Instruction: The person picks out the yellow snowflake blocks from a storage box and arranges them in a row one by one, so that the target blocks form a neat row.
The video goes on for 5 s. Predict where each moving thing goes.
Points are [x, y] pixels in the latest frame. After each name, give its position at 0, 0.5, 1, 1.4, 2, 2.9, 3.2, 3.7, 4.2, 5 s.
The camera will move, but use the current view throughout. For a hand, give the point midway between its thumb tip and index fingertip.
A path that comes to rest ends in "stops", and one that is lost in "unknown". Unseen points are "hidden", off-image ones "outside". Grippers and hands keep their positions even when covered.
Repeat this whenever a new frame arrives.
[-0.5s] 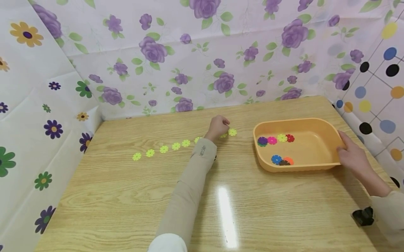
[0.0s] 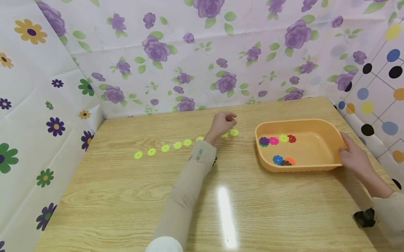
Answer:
yellow snowflake block: [283, 138] [283, 138] [283, 138] [284, 139] [287, 143] [288, 147] [289, 147] [293, 144] [296, 137] [246, 119]
left hand: [233, 120] [260, 126] [282, 137] [282, 139] [279, 143] [281, 147] [281, 146] [286, 141] [287, 134] [240, 118]

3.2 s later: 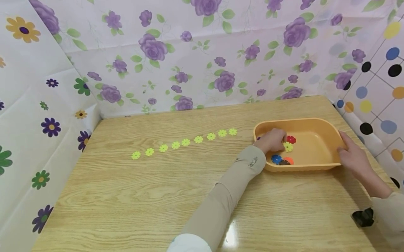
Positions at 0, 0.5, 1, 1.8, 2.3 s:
yellow snowflake block: [288, 146] [292, 143] [295, 136] [244, 118] hidden
left hand: [279, 146] [285, 140] [286, 134] [238, 118] unknown

